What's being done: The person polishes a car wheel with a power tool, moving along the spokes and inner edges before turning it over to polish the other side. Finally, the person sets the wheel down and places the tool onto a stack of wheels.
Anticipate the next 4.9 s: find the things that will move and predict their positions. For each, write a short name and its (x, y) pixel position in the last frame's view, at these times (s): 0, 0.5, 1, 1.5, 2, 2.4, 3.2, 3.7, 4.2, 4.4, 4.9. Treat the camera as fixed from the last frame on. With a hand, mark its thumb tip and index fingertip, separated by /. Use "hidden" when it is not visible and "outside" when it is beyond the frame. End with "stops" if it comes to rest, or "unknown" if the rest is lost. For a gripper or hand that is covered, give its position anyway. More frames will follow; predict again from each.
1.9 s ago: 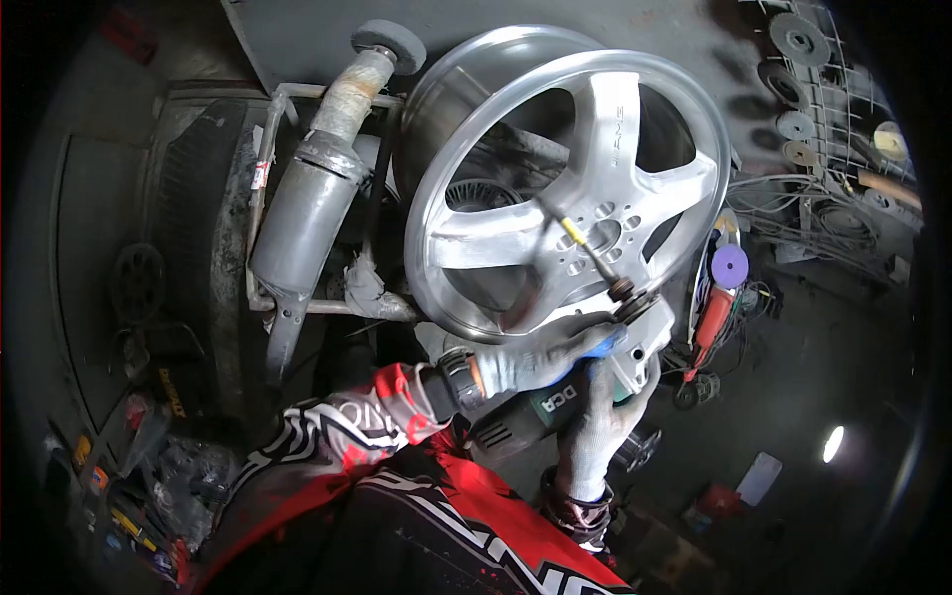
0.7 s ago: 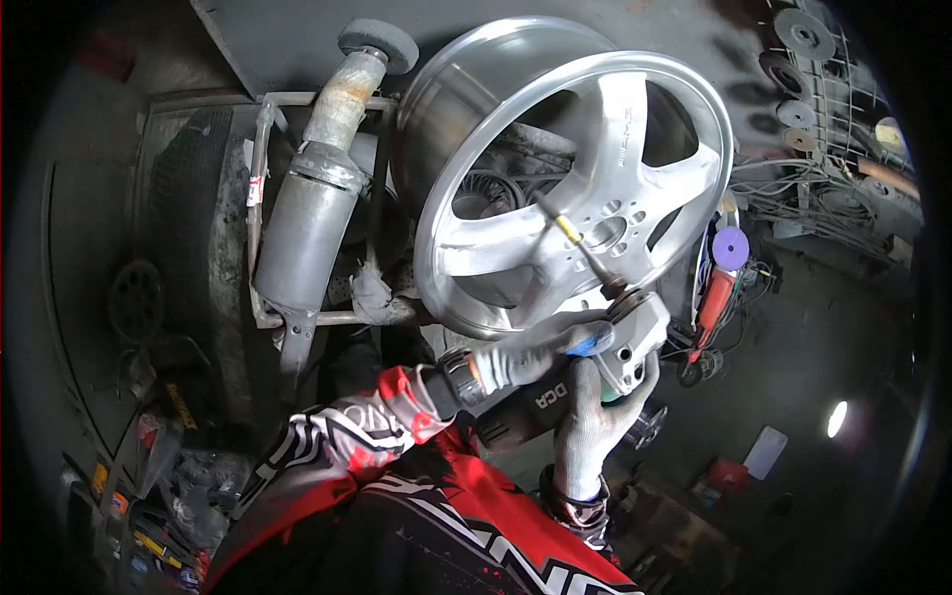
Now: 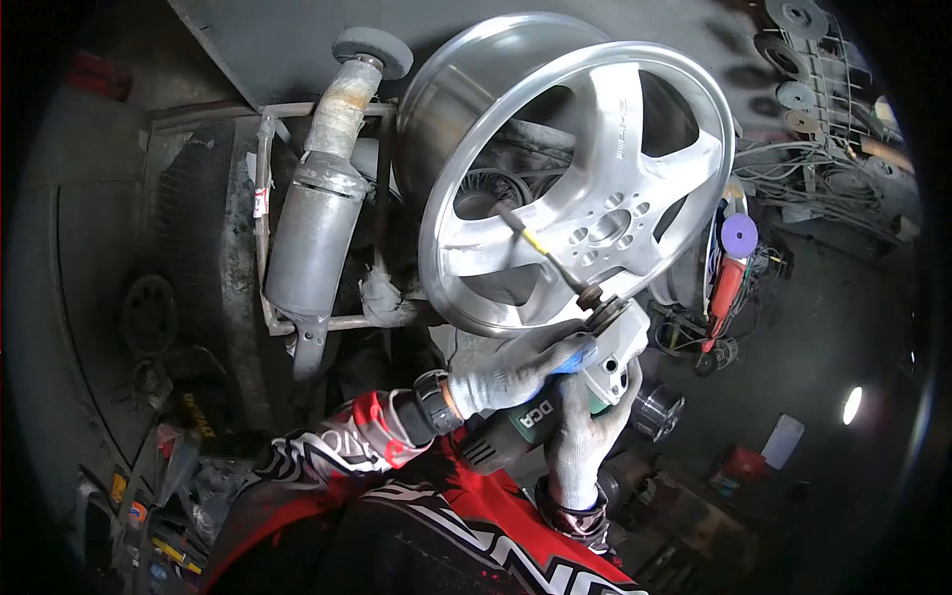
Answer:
silver five-spoke alloy wheel: (589, 202) (589, 202) (589, 202) (587, 199) (607, 204) (630, 206) (587, 197) (554, 193) (550, 190) (588, 195) (588, 195)
green angle grinder with polishing shaft: (586, 378) (597, 375) (631, 412) (700, 445) (745, 399) (745, 373) (744, 343) (738, 382) (753, 382) (772, 347) (732, 302)
left hand: (586, 341)/(593, 332) (604, 336)/(612, 332) (569, 389)/(569, 356) (466, 272)/(443, 247) (470, 216)/(456, 174) (652, 90)/(649, 67) (552, 133)/(514, 73) (490, 234)/(457, 213) (528, 192)/(500, 140) (711, 331)/(724, 276) (711, 338)/(721, 290)
right hand: (558, 375)/(615, 343) (583, 364)/(633, 341) (665, 418)/(629, 371) (722, 456)/(709, 417) (756, 414)/(750, 373) (751, 392)/(745, 350) (754, 359)/(739, 315) (751, 400)/(746, 360) (756, 391)/(757, 366) (766, 352)/(784, 339) (707, 325)/(732, 280)

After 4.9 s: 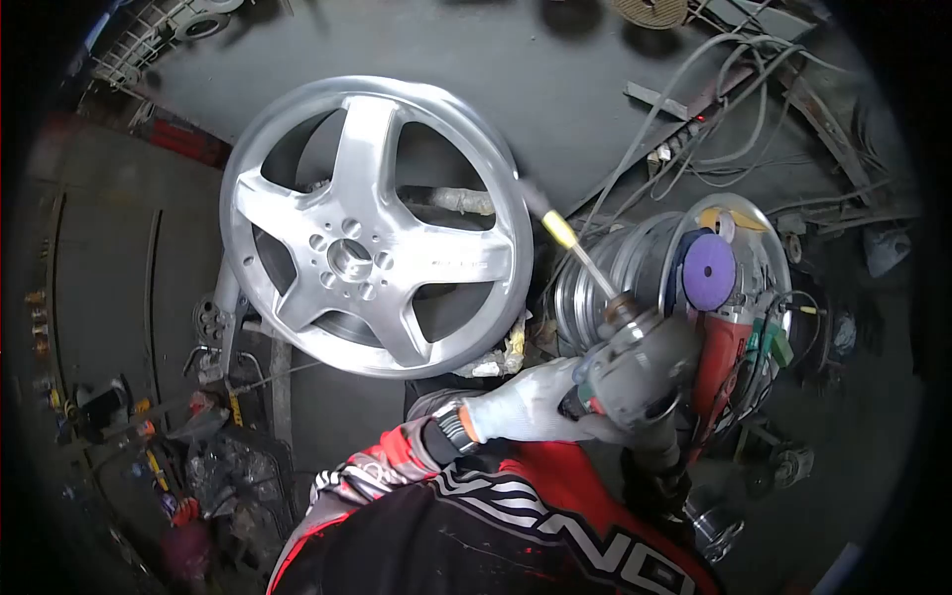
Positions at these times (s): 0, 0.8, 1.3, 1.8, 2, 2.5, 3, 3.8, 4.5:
green angle grinder with polishing shaft: (637, 375) (581, 367) (583, 358) (575, 345) (577, 351) (580, 345) (545, 356) (535, 351) (453, 362)
left hand: (580, 434)/(604, 351) (569, 421)/(599, 363) (576, 413)/(602, 349) (568, 397)/(593, 330) (579, 392)/(592, 326) (583, 384)/(598, 312) (544, 403)/(573, 334) (529, 410)/(561, 344) (438, 435)/(476, 369)
right hand: (576, 411)/(626, 333) (561, 411)/(577, 330) (565, 399)/(575, 316) (561, 379)/(572, 295) (563, 390)/(571, 309) (565, 388)/(569, 314) (532, 390)/(543, 313) (515, 375)/(543, 305) (452, 375)/(475, 305)

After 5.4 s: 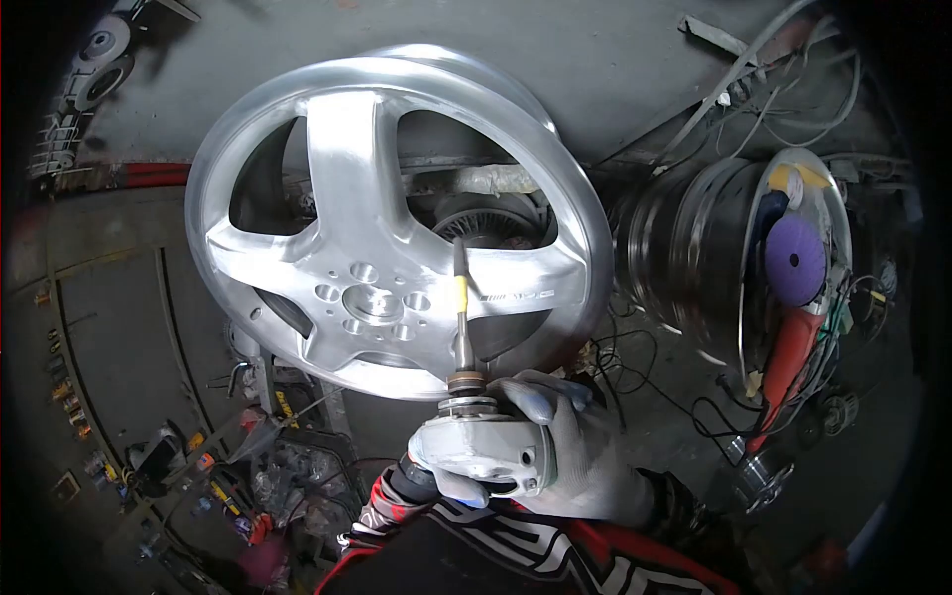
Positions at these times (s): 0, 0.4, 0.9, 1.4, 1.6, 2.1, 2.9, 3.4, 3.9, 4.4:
green angle grinder with polishing shaft: (482, 445) (538, 443) (458, 440) (485, 437) (465, 436) (495, 442) (482, 435) (516, 437) (540, 437) (473, 447)
left hand: (461, 514)/(505, 420) (506, 513)/(554, 442) (448, 488)/(480, 434) (441, 486)/(487, 415) (461, 483)/(525, 388) (474, 502)/(540, 408) (467, 488)/(508, 432) (506, 507)/(552, 429) (532, 490)/(568, 434) (469, 505)/(510, 413)
right hand: (507, 441)/(515, 383) (545, 442)/(570, 388) (488, 434)/(498, 378) (504, 434)/(527, 380) (493, 437)/(507, 383) (516, 437)/(535, 382) (501, 445)/(513, 386) (527, 442)/(544, 384) (529, 473)/(563, 394) (486, 444)/(494, 386)

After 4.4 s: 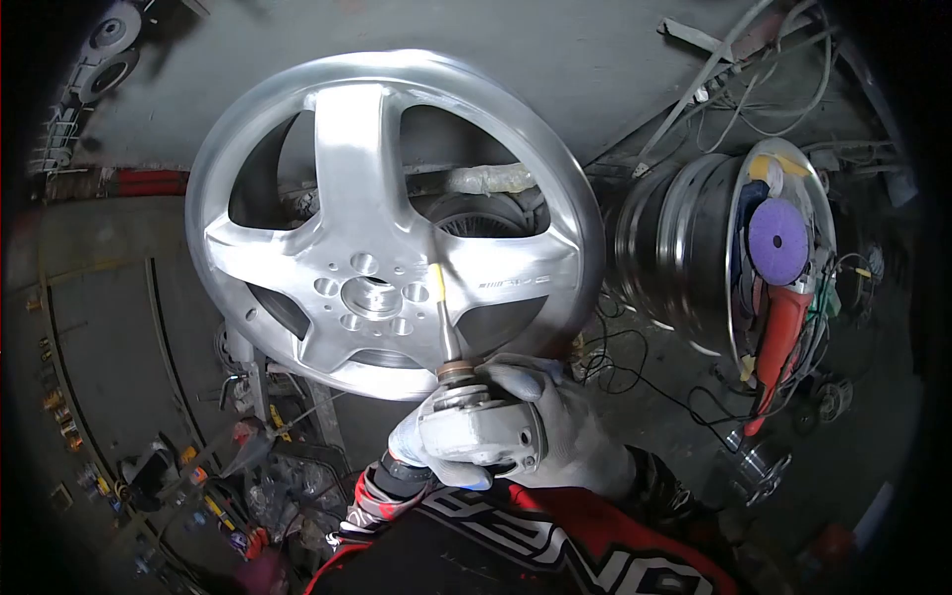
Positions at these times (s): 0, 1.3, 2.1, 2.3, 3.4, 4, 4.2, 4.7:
green angle grinder with polishing shaft: (479, 430) (470, 432) (501, 438) (459, 440) (434, 438) (409, 429) (443, 429) (515, 422)
left hand: (477, 492)/(514, 395) (461, 492)/(504, 420) (478, 499)/(529, 431) (431, 486)/(492, 418) (422, 473)/(451, 406) (400, 461)/(435, 379) (436, 471)/(474, 384) (492, 483)/(539, 408)
right hand: (491, 429)/(499, 364) (483, 432)/(489, 370) (509, 437)/(524, 378) (476, 435)/(487, 374) (468, 437)/(474, 377) (447, 430)/(456, 364) (469, 426)/(481, 373) (526, 425)/(551, 368)

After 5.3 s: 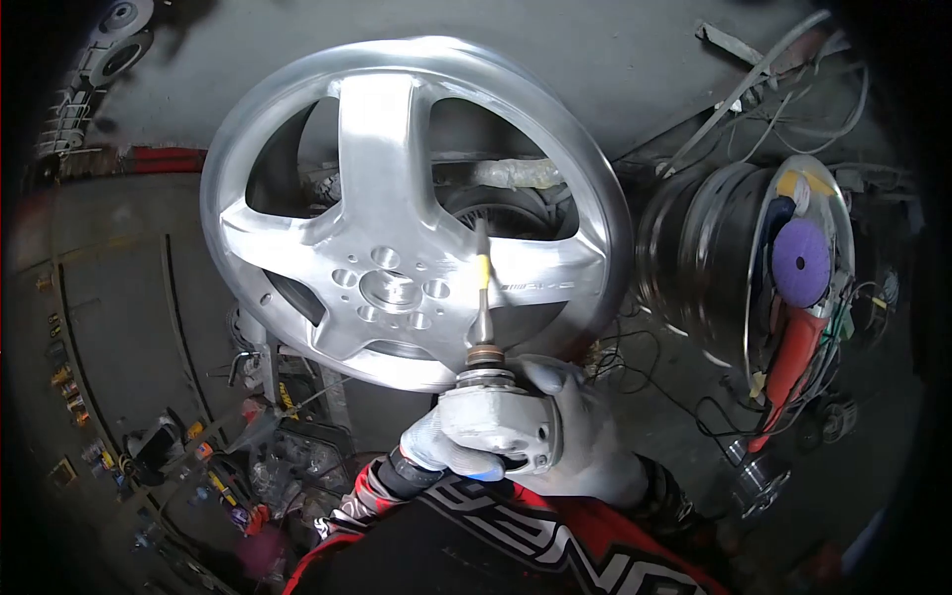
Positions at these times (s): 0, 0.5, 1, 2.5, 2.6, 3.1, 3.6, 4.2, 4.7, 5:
green angle grinder with polishing shaft: (497, 416) (544, 412) (473, 410) (488, 413) (511, 417) (536, 414) (504, 412) (512, 408) (535, 410) (542, 414)
left hand: (490, 474)/(538, 385) (532, 474)/(579, 396) (463, 468)/(503, 377) (489, 474)/(531, 370) (503, 472)/(541, 374) (512, 484)/(567, 401) (492, 462)/(531, 398) (502, 423)/(537, 387) (522, 452)/(564, 376) (524, 478)/(573, 395)
right hand: (500, 433)/(521, 367) (525, 441)/(562, 371) (484, 426)/(498, 362) (495, 435)/(508, 366) (518, 437)/(535, 372) (529, 449)/(563, 367) (512, 442)/(533, 362) (519, 438)/(550, 358) (532, 439)/(566, 363) (543, 446)/(576, 368)

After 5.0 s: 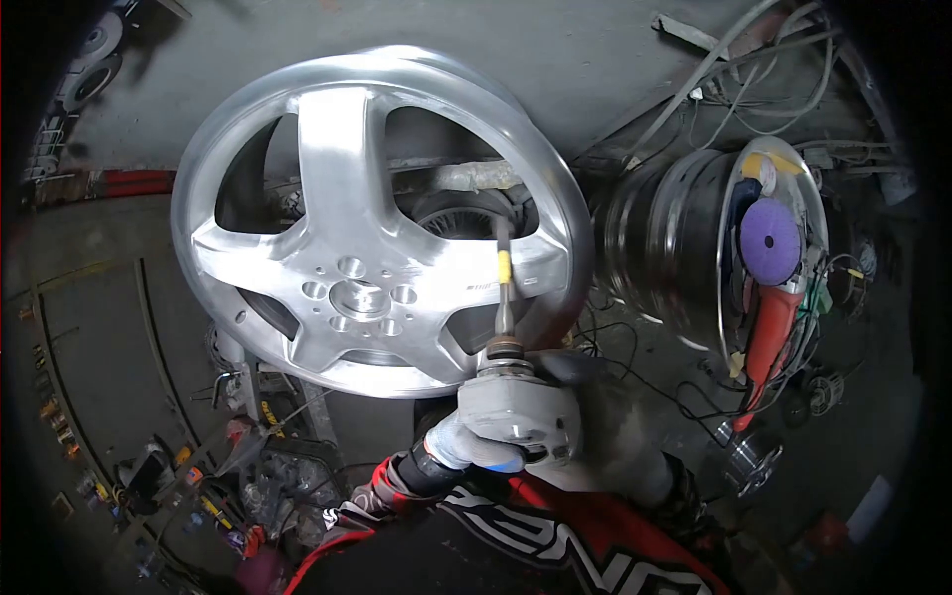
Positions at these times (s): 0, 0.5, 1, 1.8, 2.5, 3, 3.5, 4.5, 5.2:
green angle grinder with polishing shaft: (516, 409) (463, 410) (492, 409) (489, 418) (488, 419) (445, 412) (548, 416) (493, 434) (508, 441)
left hand: (504, 474)/(546, 389) (465, 452)/(489, 370) (487, 433)/(518, 385) (492, 466)/(516, 364) (476, 478)/(510, 406) (449, 460)/(479, 368) (532, 476)/(569, 385) (490, 480)/(525, 390) (496, 448)/(533, 423)
right hand: (520, 441)/(544, 361) (475, 428)/(487, 362) (492, 437)/(517, 360) (509, 436)/(526, 362) (504, 445)/(517, 368) (456, 420)/(468, 360) (543, 443)/(568, 368) (513, 435)/(527, 377) (512, 442)/(528, 387)

